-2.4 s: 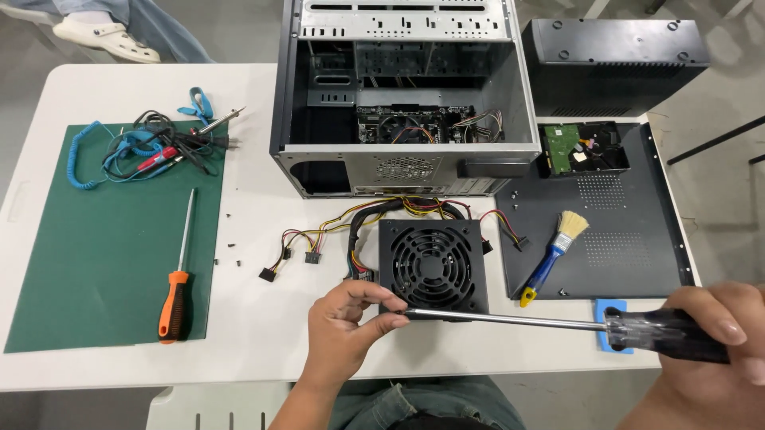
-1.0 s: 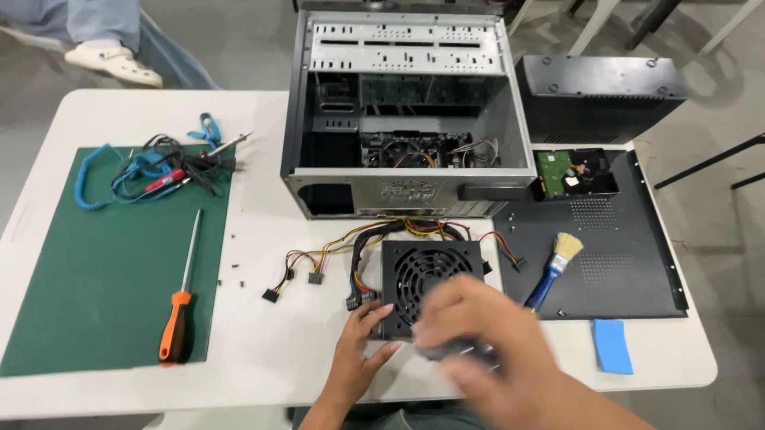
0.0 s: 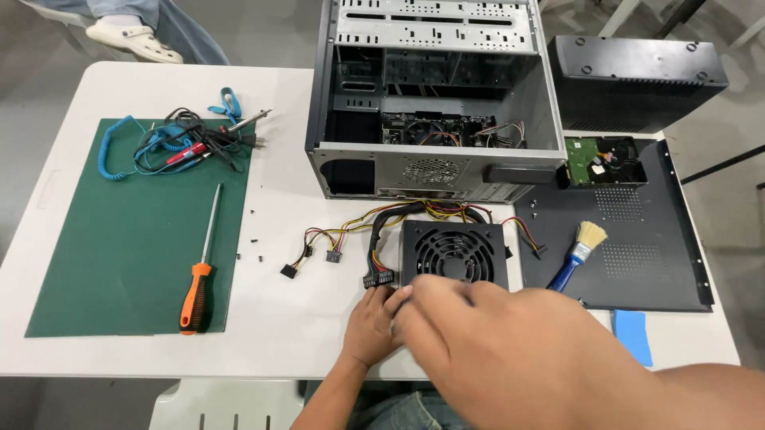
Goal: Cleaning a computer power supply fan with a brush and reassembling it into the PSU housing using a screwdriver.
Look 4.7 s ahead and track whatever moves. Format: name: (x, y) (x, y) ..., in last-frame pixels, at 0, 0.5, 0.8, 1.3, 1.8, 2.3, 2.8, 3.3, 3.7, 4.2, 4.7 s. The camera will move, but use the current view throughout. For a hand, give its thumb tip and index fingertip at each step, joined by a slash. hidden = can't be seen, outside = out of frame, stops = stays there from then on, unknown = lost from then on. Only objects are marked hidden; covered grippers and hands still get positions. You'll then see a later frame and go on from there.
screwdriver with black and clear handle: (438, 316) (417, 318) (447, 310) hidden hidden hidden (454, 334) (468, 330) (534, 338) (615, 293) (513, 298)
left hand: (409, 320)/(406, 289) (414, 323)/(406, 288) (410, 327)/(386, 299) (432, 378)/(411, 398) (432, 365)/(413, 396) (429, 362)/(416, 393) (428, 361)/(415, 393) (426, 362)/(416, 393) (398, 336)/(400, 342) (412, 313)/(399, 298) (271, 272)/(275, 273)
right hand: (425, 348)/(421, 313) (502, 346)/(441, 313) (509, 320)/(470, 292) (516, 336)/(460, 324) (456, 347)/(465, 325) (483, 360)/(451, 337) (444, 347)/(475, 321) (484, 354)/(482, 317) (572, 355)/(582, 314) (674, 327)/(664, 308) (505, 349)/(525, 306)

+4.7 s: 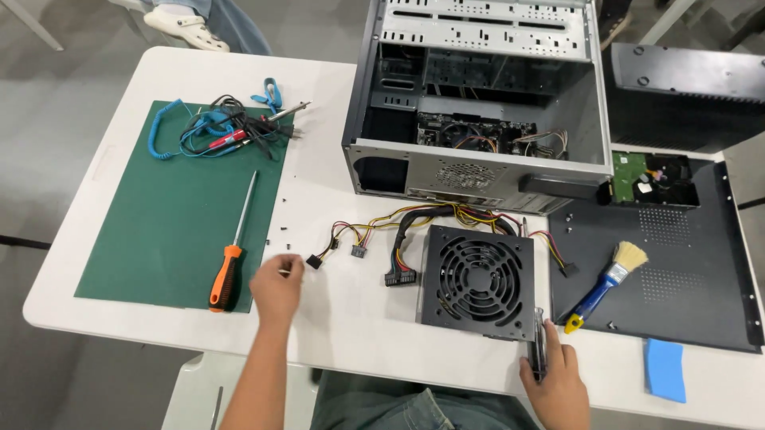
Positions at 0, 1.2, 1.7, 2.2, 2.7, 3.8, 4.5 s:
screwdriver with orange and black handle: (234, 245) (234, 245) (234, 245) (234, 243) (237, 251) (637, 339) (634, 301)
right hand: (523, 363)/(548, 322) outside (469, 324)/(488, 336) (455, 412)/(490, 418) (459, 401)/(471, 407) (616, 339)/(619, 332) (648, 307)/(671, 299)

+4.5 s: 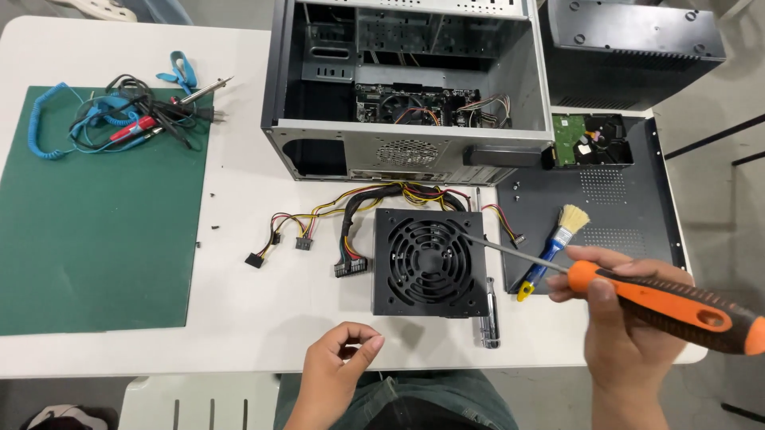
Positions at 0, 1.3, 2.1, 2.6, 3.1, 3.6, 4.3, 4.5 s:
screwdriver with orange and black handle: (586, 277) (447, 299) (575, 291) (496, 252) (485, 216) (484, 212) (456, 209) (458, 210)
left hand: (379, 338)/(379, 341) (401, 349)/(393, 351) stops
right hand: (599, 281)/(621, 271) (438, 337)/(436, 317) (580, 275)/(597, 280) (461, 263)/(488, 251) (454, 200)/(488, 212) (450, 192)/(489, 205) (419, 207)/(461, 205) (423, 210)/(462, 208)

